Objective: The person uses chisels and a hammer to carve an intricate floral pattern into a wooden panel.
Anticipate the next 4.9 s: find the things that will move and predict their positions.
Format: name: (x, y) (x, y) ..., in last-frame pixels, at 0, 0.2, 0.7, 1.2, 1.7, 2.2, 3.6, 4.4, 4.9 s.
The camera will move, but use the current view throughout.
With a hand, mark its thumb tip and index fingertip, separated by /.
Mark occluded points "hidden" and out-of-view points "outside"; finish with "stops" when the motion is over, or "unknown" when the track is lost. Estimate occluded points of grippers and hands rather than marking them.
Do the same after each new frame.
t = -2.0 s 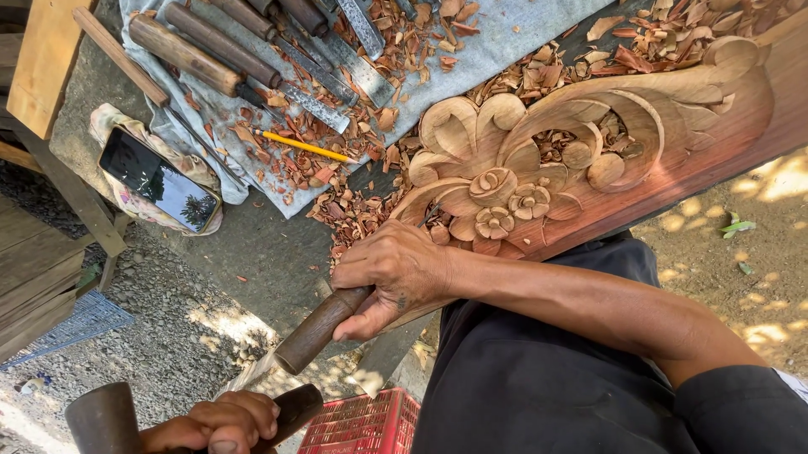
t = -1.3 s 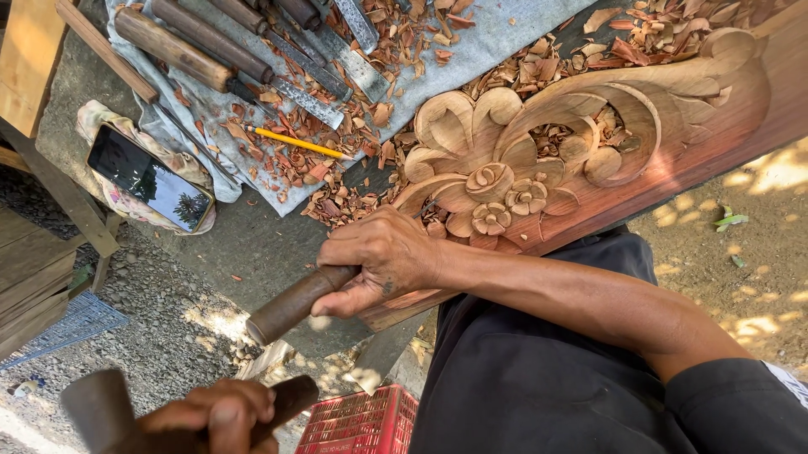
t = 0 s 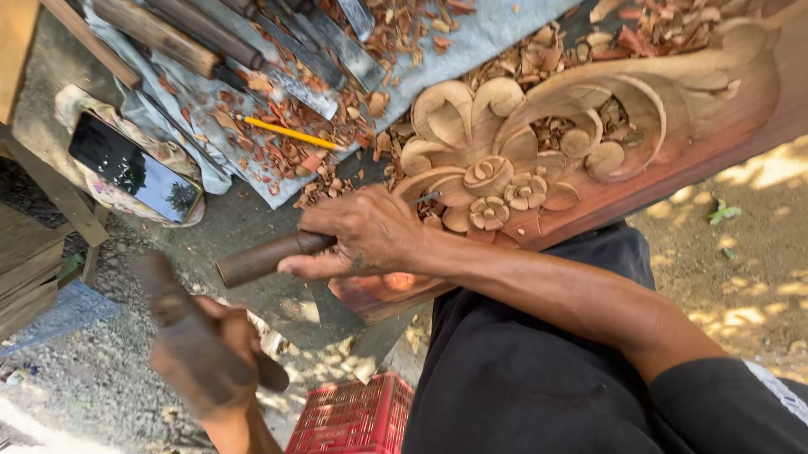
claw hammer with dark handle: (205, 351) (230, 326) (223, 318) (214, 312) (202, 294) (199, 283) (151, 314) (129, 346) (129, 354)
chisel with dark wooden handle: (303, 245) (305, 243) (308, 234) (308, 228) (311, 215) (314, 213) (302, 268) (305, 249) (307, 244)
left hand: (242, 309)/(221, 307) (256, 303)/(240, 306) (251, 291)/(234, 286) (250, 284)/(235, 285) (255, 275)/(243, 276) (257, 273)/(244, 277) (203, 294)/(181, 284) (200, 314)/(172, 320) (207, 320)/(175, 326)
right hand: (292, 273)/(327, 241) (295, 269)/(327, 238) (293, 258)/(323, 229) (295, 251)/(322, 223) (295, 239)/(320, 212) (300, 238)/(330, 213) (294, 300)/(313, 256) (300, 280)/(309, 235) (302, 275)/(310, 231)

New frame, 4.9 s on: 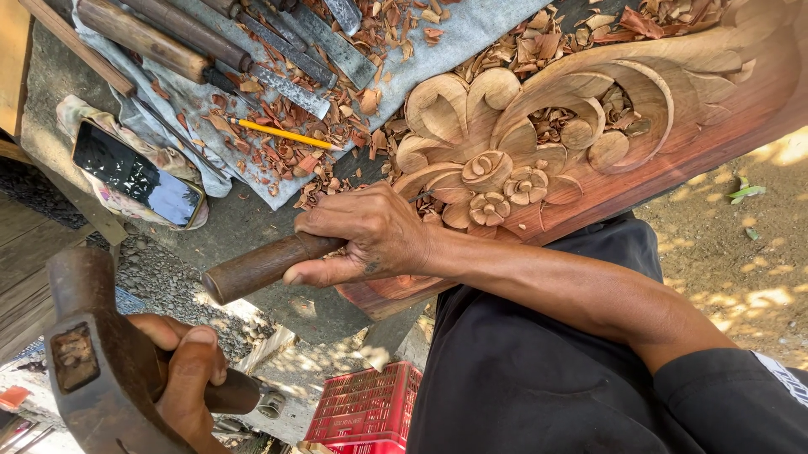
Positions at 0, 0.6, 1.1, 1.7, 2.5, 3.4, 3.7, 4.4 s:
claw hammer with dark handle: (124, 368) (156, 314) (178, 303) (192, 309) (203, 316) (224, 293) (250, 289) (287, 354)
chisel with dark wooden handle: (303, 250) (294, 226) (292, 222) (306, 226) (303, 232) (311, 220) (313, 237) (413, 290)
left hand: (203, 329)/(170, 337) (203, 292)/(208, 295) (220, 290)/(205, 293) (246, 281)/(232, 282) (242, 297)/(232, 300) (263, 278)/(252, 276) (273, 280)/(259, 280) (299, 354)/(302, 345)
right hand: (298, 282)/(305, 235) (286, 257)/(309, 225) (285, 252)/(314, 225) (292, 250)/(316, 222) (296, 258)/(319, 228) (296, 242)/(319, 217) (292, 262)/(327, 243) (411, 297)/(392, 233)

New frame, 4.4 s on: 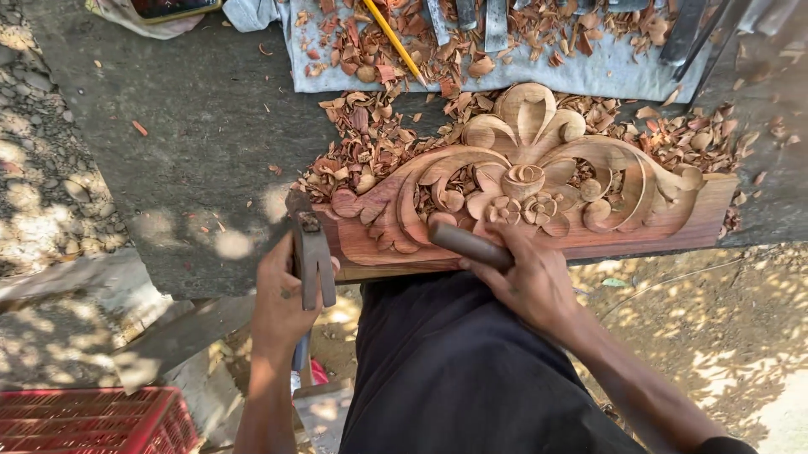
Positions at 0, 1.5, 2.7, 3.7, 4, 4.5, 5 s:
claw hammer with dark handle: (311, 255) (157, 349) (332, 277) (332, 203) (310, 232) (315, 278) (265, 341)
chisel with dark wooden handle: (486, 252) (504, 292) (447, 224) (439, 177) (454, 274) (461, 267) (477, 252)
left hand: (337, 260)/(329, 255) (287, 390)/(261, 408) (358, 254)/(346, 254) (360, 202)/(350, 197) (347, 219)/(334, 218) (362, 255)/(342, 258) (332, 309)/(310, 327)
right hand: (473, 259)/(506, 197) (519, 326)/(514, 282) (444, 243)/(443, 224) (432, 194)/(441, 195) (455, 290)/(460, 251) (466, 295)/(471, 257) (485, 281)/(483, 256)

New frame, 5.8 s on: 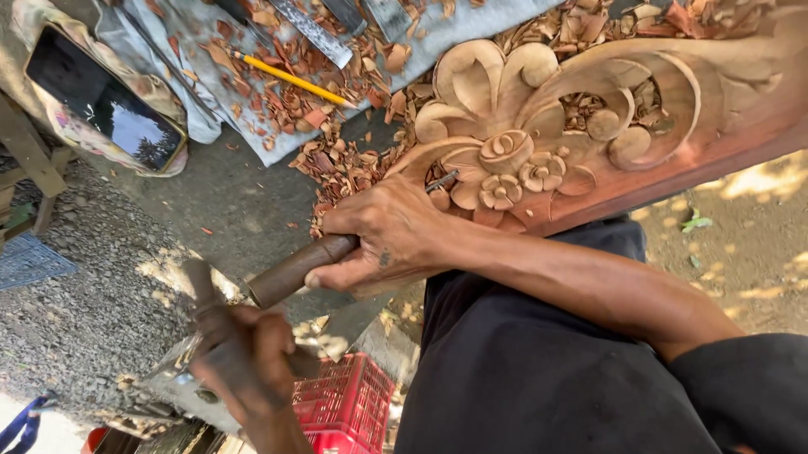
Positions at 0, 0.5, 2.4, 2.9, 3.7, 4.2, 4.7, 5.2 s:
claw hammer with dark handle: (237, 353) (235, 289) (200, 228) (258, 148) (212, 162) (229, 193) (197, 233) (116, 336)
chisel with dark wooden handle: (326, 253) (322, 223) (409, 157) (400, 119) (365, 130) (340, 145) (334, 190) (363, 162)
left hand: (268, 312)/(275, 331) (265, 269)/(253, 277) (239, 301)/(225, 264) (277, 141)/(223, 71) (279, 130)/(206, 45) (268, 177)/(207, 113) (245, 202)/(191, 154) (211, 290)/(60, 284)
right hand: (325, 284)/(356, 247) (306, 244)/(351, 219) (393, 199)/(403, 139) (371, 150)/(399, 105) (342, 149)/(367, 132) (324, 172)/(339, 136) (315, 218)/(355, 190) (340, 195)/(359, 140)

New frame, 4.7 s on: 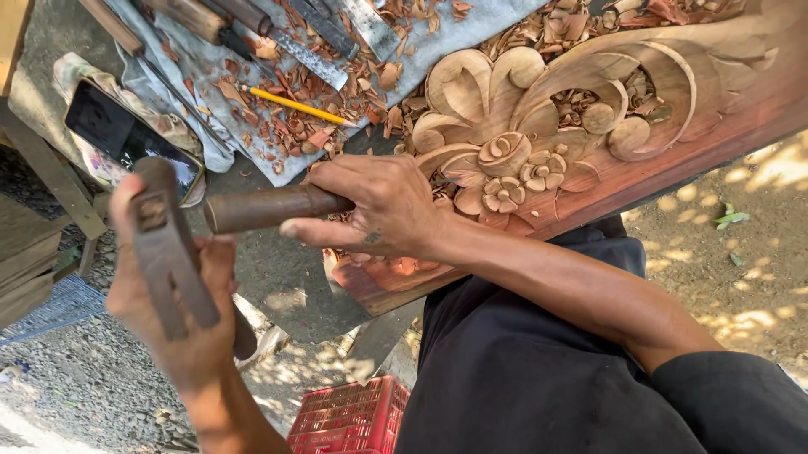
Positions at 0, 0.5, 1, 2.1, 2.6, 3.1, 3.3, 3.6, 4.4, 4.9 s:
claw hammer with dark handle: (170, 252) (101, 356) (144, 231) (204, 251) (205, 271) (273, 299) (275, 298) (284, 297) (291, 311) (268, 288)
chisel with dark wooden handle: (309, 202) (332, 172) (334, 150) (321, 177) (303, 269) (482, 333) (465, 352) (522, 375) (515, 318) (520, 297)
left hand: (214, 219)/(161, 179) (193, 307)/(48, 310) (210, 224)/(165, 163) (239, 212)/(164, 174) (248, 240)/(171, 206) (266, 294)/(220, 285) (279, 288)/(237, 281) (289, 295)/(252, 279) (303, 314)/(263, 301) (278, 294)/(239, 271)
right hand: (292, 230)/(332, 200) (311, 206)/(326, 151) (319, 189)/(336, 145) (295, 198)/(321, 166) (307, 296)/(345, 256) (458, 358)/(468, 311) (448, 376)/(460, 335) (498, 405)/(507, 360) (500, 355)/(482, 254) (487, 314)/(517, 272)

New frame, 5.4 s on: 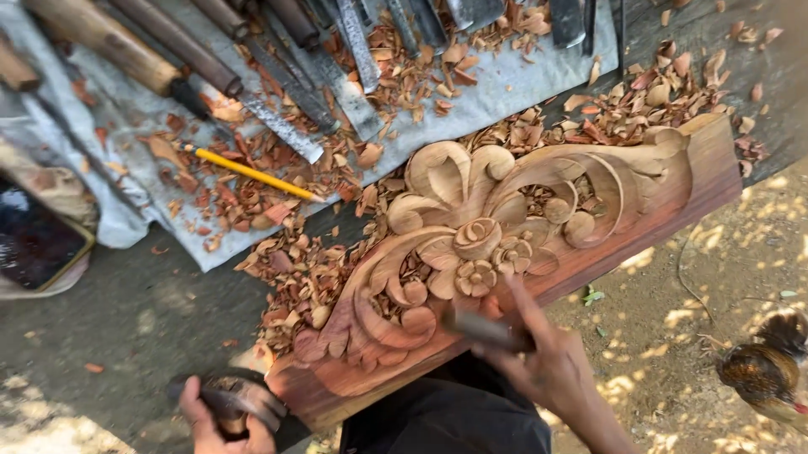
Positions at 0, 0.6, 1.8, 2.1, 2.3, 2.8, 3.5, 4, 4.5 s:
claw hammer with dark handle: (234, 401) (252, 400) (259, 389) (253, 394) outside outside outside outside (261, 436)
chisel with dark wooden handle: (502, 335) (479, 328) (449, 420) outside (423, 406) (419, 357) (404, 348) (375, 320) (371, 310)
left hand: (228, 405)/(196, 383) (258, 412)/(212, 379) (271, 395)/(221, 364) (276, 403)/(220, 369) (280, 429)/(227, 422) outside outside (320, 395)/(233, 373) (323, 375)/(234, 344)
right hand: (474, 359)/(492, 283) (464, 353)/(476, 266) outside/(417, 404) outside outside/(429, 378) (435, 388)/(416, 338) (419, 380)/(409, 338) (383, 352)/(400, 310) (378, 340)/(391, 303)

